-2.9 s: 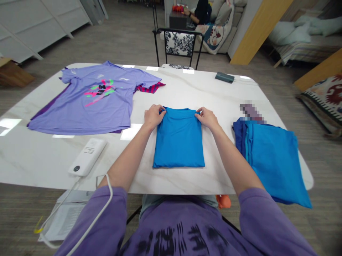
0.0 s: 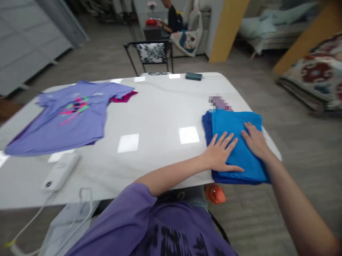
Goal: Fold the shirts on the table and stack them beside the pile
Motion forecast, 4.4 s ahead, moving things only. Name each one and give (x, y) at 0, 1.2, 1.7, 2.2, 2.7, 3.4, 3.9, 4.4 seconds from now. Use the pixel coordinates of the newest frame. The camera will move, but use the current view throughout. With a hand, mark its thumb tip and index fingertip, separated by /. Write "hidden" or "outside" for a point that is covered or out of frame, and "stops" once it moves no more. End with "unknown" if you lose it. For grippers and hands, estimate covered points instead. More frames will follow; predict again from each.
bright blue T-shirt: (239, 144) (248, 131) stops
lavender printed T-shirt: (69, 115) (39, 115) (68, 117) (141, 130) (133, 142) (148, 146) (151, 142) (149, 140)
left hand: (243, 171)/(236, 138) (68, 127)/(71, 128) (101, 135)/(104, 137) (165, 158)/(167, 152) (111, 177)/(116, 171) (132, 120)/(130, 113) (136, 119)/(131, 112) (131, 115)/(129, 112)
right hand: (229, 128)/(229, 120) (112, 87)/(113, 85) (137, 77)/(142, 77) (187, 101)/(194, 92) (181, 179)/(176, 161) (172, 106)/(177, 99) (172, 94)/(173, 93) (170, 100)/(171, 99)

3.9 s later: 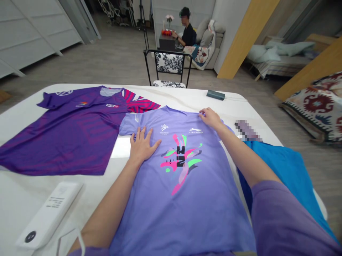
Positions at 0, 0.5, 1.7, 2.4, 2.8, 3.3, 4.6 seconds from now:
lavender printed T-shirt: (182, 178) (178, 173) (178, 168) (178, 172) (177, 173) (176, 169) (174, 174)
left hand: (159, 141)/(152, 129) (154, 135)/(149, 129) (152, 125)/(149, 120) (152, 129)/(146, 121) (151, 128)/(145, 120) (151, 129)/(145, 121) (143, 122)/(133, 116)
right hand: (200, 115)/(200, 113) (195, 120)/(195, 118) (194, 117)/(196, 116) (194, 110)/(195, 110) (195, 106)/(197, 107) (192, 108)/(193, 108) (226, 126)/(227, 126)

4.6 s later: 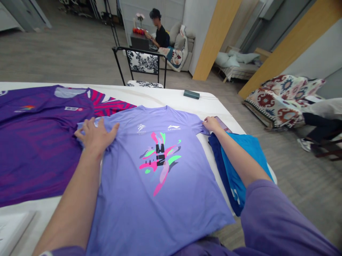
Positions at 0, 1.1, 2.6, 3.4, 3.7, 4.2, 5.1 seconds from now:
lavender printed T-shirt: (158, 174) (159, 177) (165, 174) (159, 188) (146, 191) (142, 192) (183, 176)
left hand: (118, 124)/(104, 118) (149, 136)/(145, 126) (115, 125)/(106, 118) outside outside outside (175, 222)/(171, 192)
right hand: (203, 122)/(204, 122) (172, 137)/(173, 137) (190, 121)/(194, 112) (126, 181)/(129, 165) (80, 143)/(89, 136) (94, 115)/(98, 116) (159, 113)/(159, 112)

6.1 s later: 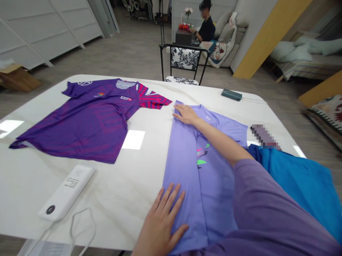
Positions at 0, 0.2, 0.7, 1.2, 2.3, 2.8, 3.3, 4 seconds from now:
lavender printed T-shirt: (199, 171) (196, 172) (194, 173) (196, 174) (182, 175) (181, 172) (183, 176) (181, 189)
left hand: (184, 223)/(187, 194) (179, 219)/(182, 191) outside/(242, 247) outside (183, 239)/(189, 216) (182, 244)/(188, 214) outside/(188, 213) outside/(159, 242)
right hand: (174, 114)/(174, 106) (174, 112)/(174, 105) (237, 125)/(242, 121) (241, 121)/(243, 117) (183, 126)/(184, 119) (195, 110)/(195, 110) (177, 132)/(178, 128) outside/(190, 249)

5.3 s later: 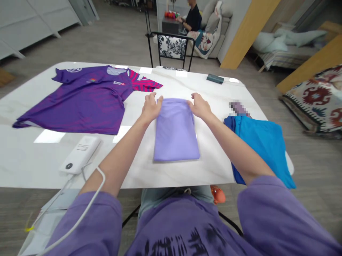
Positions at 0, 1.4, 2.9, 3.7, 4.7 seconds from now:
lavender printed T-shirt: (176, 130) (278, 99) (260, 140) stops
dark purple and pink jersey: (83, 102) (83, 102) (81, 100) (121, 110) (166, 130)
left hand: (162, 98)/(160, 94) outside (127, 133)/(115, 127) (165, 143)/(161, 134) (130, 159)/(126, 151)
right hand: (188, 101)/(191, 96) outside (193, 128)/(195, 121) (172, 93)/(174, 94) (201, 168)/(196, 156)

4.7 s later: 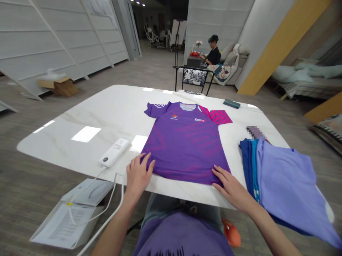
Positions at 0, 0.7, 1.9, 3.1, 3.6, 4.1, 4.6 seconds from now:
dark purple and pink jersey: (184, 142) (176, 146) (194, 142) (197, 150) (197, 148) (187, 140) (183, 140)
left hand: (151, 162)/(149, 155) (137, 168)/(138, 173) (187, 167)/(188, 166) (237, 193)/(234, 182) (233, 186)/(234, 186) (190, 166)/(191, 161) (177, 174)/(180, 163)
right hand: (214, 185)/(209, 171) (144, 111)/(150, 113) (194, 101)/(194, 102) (230, 121)/(233, 120) (232, 113)/(231, 113) (198, 98)/(195, 98) (185, 124)/(186, 120)

